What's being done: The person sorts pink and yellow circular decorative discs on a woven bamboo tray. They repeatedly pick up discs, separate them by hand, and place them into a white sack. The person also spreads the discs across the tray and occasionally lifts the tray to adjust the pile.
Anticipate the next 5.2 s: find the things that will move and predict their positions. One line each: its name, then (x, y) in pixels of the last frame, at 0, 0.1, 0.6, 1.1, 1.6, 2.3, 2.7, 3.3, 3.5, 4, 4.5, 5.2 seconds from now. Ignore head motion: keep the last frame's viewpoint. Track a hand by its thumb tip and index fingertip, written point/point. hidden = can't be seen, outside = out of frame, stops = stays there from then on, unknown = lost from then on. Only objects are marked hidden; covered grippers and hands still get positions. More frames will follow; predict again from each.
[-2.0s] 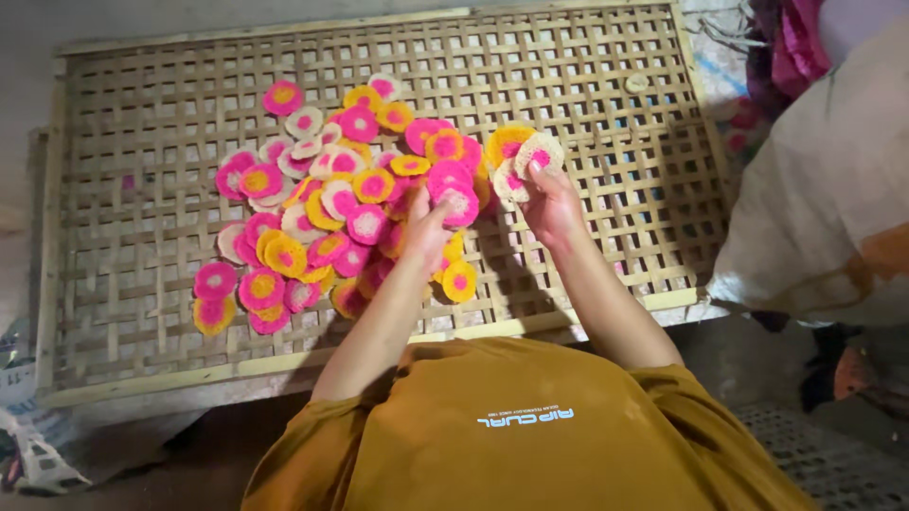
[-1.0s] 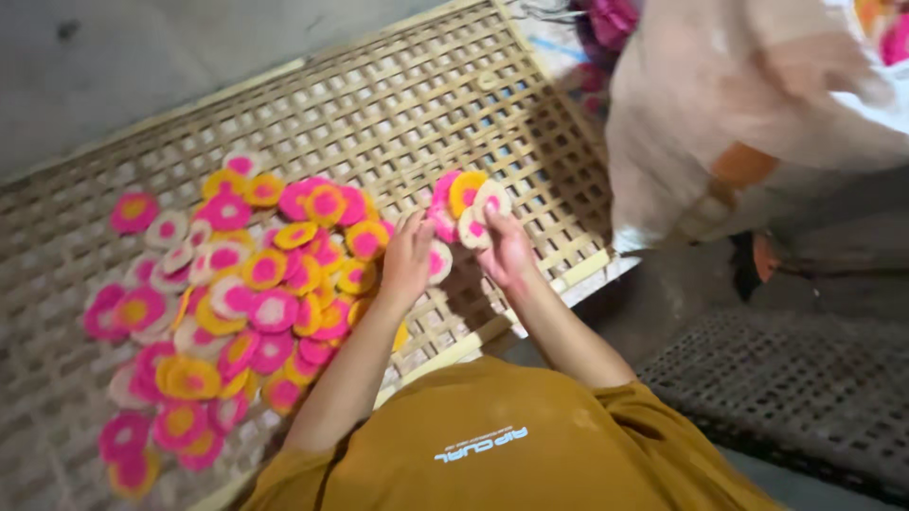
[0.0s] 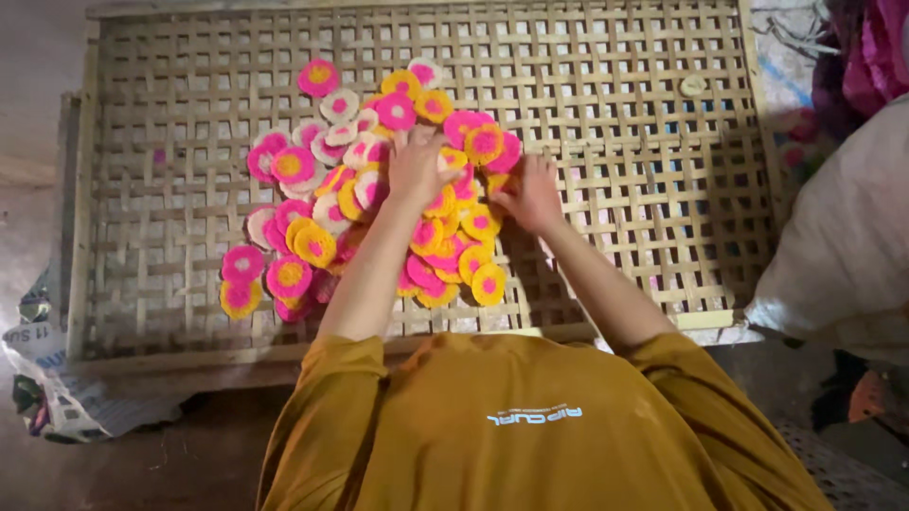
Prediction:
bunch of yellow and pink discs: (500, 182) (501, 184) (550, 187) (859, 142) hidden hidden hidden hidden hidden hidden hidden hidden
bunch of yellow and pink discs: hidden hidden hidden hidden (498, 173) (529, 181) (574, 182) hidden hidden hidden hidden hidden
bunch of pink and yellow discs: hidden hidden hidden hidden hidden hidden hidden hidden hidden (466, 195) (477, 136) (567, 194)
yellow disc with pink center: hidden hidden hidden hidden hidden hidden hidden hidden hidden hidden (390, 195) (539, 154)
left hand: (458, 175)/(446, 144) (456, 181)/(445, 144) (497, 175)/(500, 169) (535, 190)/(527, 159) (465, 237)/(437, 178) (455, 199)/(448, 165) (542, 161)/(547, 144) (440, 219)/(428, 168) (445, 258)/(431, 190) (423, 235)/(423, 214) (392, 190)/(386, 172) (516, 144)/(546, 133)
right hand: (490, 198)/(517, 161) (497, 203)/(517, 173) (566, 185)/(544, 189) (838, 179)/(902, 144) (626, 189)/(643, 128) (533, 190)/(538, 159) (591, 177)/(580, 158) (901, 232)/outside (653, 196)/(671, 146) (477, 199)/(473, 185) (478, 136)/(486, 122) (605, 186)/(579, 167)

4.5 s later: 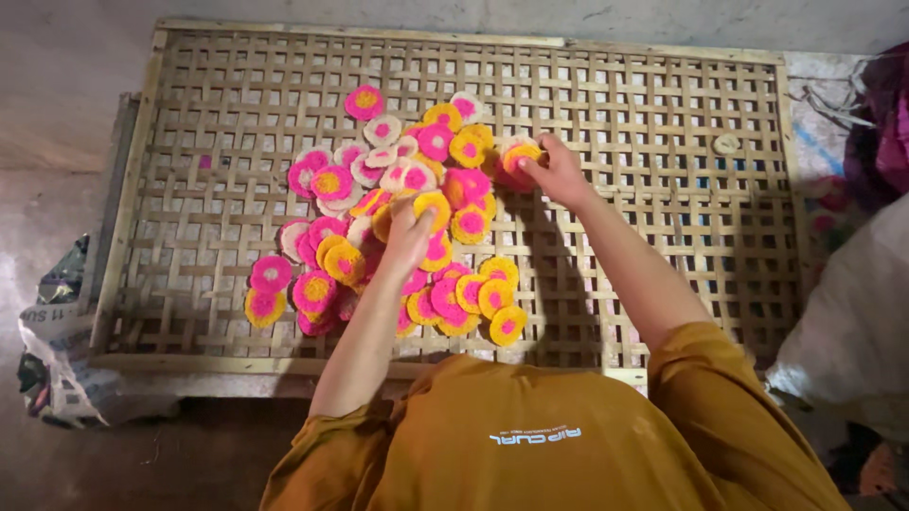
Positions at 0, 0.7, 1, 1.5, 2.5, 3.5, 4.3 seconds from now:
bunch of pink and yellow discs: (520, 162) (613, 228) (709, 235) hidden hidden hidden hidden
yellow disc with pink center: (430, 212) (588, 187) (547, 168) hidden hidden hidden hidden
bunch of yellow and pink discs: hidden hidden hidden (489, 139) (473, 143) (588, 195) hidden
white disc with pink center: hidden hidden hidden hidden hidden (547, 225) (429, 225)
left hand: (433, 207)/(428, 189) (567, 175)/(596, 167) (531, 160)/(558, 146) (450, 182)/(444, 177) (482, 213)/(468, 162) (542, 220)/(545, 188) (402, 225)/(436, 191)
right hand: (521, 162)/(530, 149) (652, 225)/(627, 203) (762, 247)/(742, 210) outside (479, 144)/(491, 133) (616, 200)/(598, 172) unknown

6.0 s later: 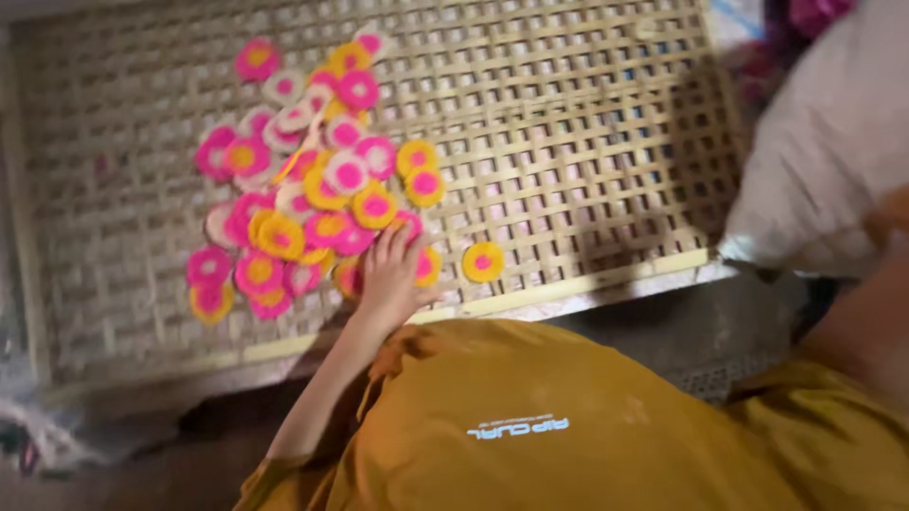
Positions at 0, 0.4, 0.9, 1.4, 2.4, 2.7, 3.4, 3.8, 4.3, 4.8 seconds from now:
bunch of yellow discs: hidden (466, 241) (415, 178) (426, 185) hidden hidden hidden hidden hidden hidden
bunch of yellow and pink discs: hidden (360, 265) (363, 214) (375, 197) hidden hidden hidden hidden hidden hidden
bunch of white and pink discs: hidden hidden hidden hidden hidden (378, 164) (368, 160) (425, 148) (575, 134) hidden
bunch of yellow discs: hidden hidden hidden hidden hidden hidden (338, 184) (322, 143) (462, 140) (341, 208)
left hand: (440, 290)/(424, 237) (408, 274)/(409, 247) (357, 221)/(342, 208) (374, 201)/(356, 188) (531, 194)/(531, 151) (360, 219)/(330, 191) (347, 199)/(305, 142) (328, 155)/(305, 125) (459, 141)/(452, 126) (344, 205)/(337, 193)

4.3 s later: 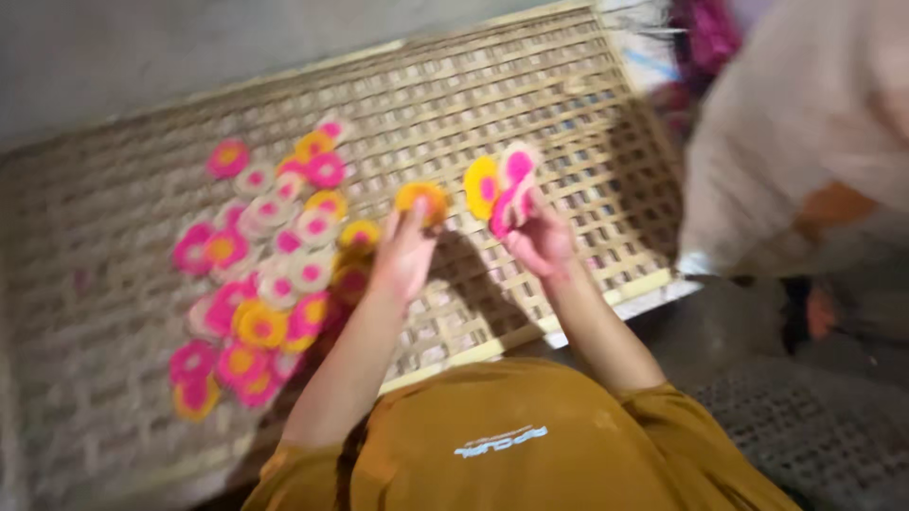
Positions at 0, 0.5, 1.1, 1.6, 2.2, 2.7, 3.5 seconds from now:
bunch of yellow discs: (420, 203) (318, 278) (329, 275) (309, 262) (449, 204) hidden hidden
bunch of yellow discs: hidden (368, 249) (366, 267) (383, 239) (482, 198) hidden hidden
bunch of pink and yellow discs: hidden hidden hidden hidden hidden (371, 303) (360, 286)
left hand: (417, 204)/(410, 192) (319, 275)/(312, 264) (329, 280)/(313, 253) (312, 258)/(297, 244) (390, 230)/(398, 209) (319, 285)/(286, 263) (330, 350)/(291, 309)

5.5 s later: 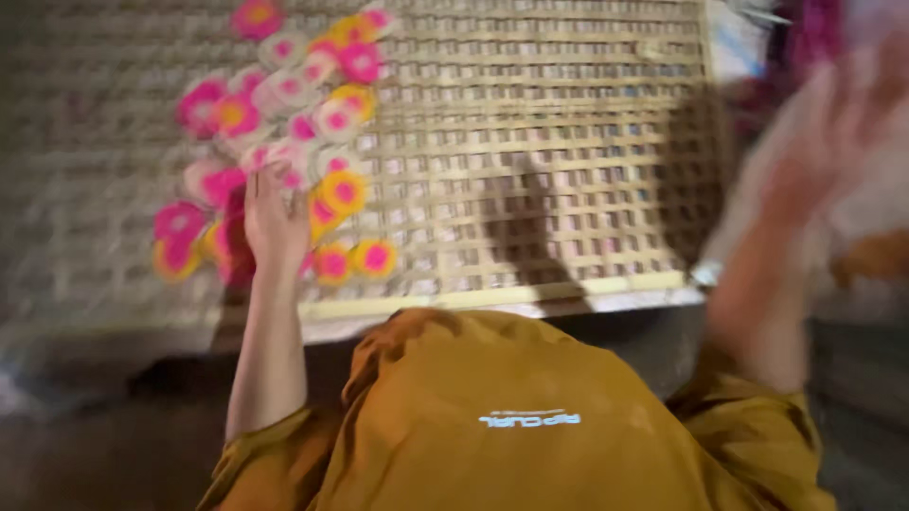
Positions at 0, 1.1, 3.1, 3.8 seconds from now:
left hand: (310, 195)/(292, 167) (349, 270)/(318, 218) (407, 208)/(398, 185) (293, 282)/(289, 253)

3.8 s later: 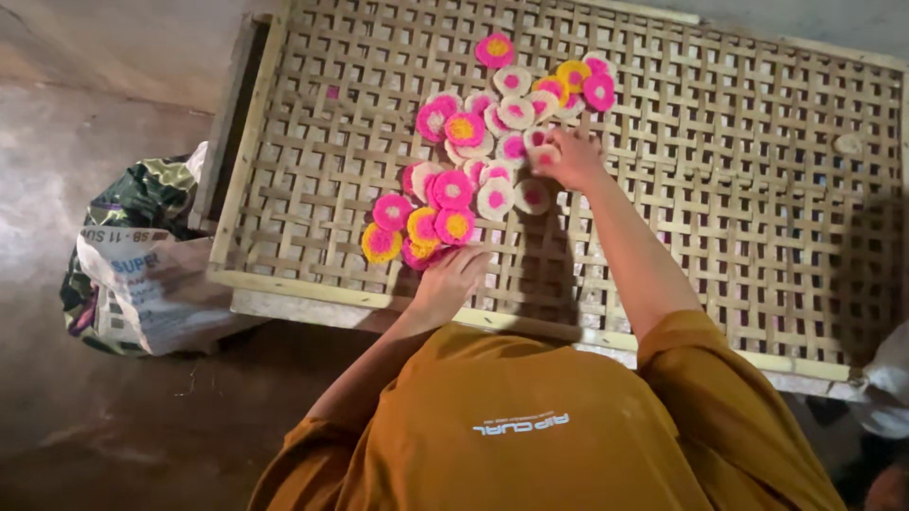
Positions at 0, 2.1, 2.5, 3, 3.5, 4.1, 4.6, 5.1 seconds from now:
bunch of white discs: hidden (492, 194) (479, 195) (569, 202) (627, 233) (623, 265) hidden hidden
bunch of yellow discs: hidden hidden hidden hidden (440, 231) (440, 231) (440, 231) (422, 218)
left hand: (476, 283)/(485, 255) (426, 205)/(385, 190) (457, 224)/(407, 173) (473, 192)/(457, 185) (493, 224)/(500, 201) (546, 236)/(542, 217) (582, 214)/(586, 208) (438, 240)/(382, 195)
right hand: (534, 176)/(548, 142) outside (491, 226)/(467, 161) (588, 197)/(574, 206) (662, 235)/(636, 233) (670, 265)/(639, 249) unknown

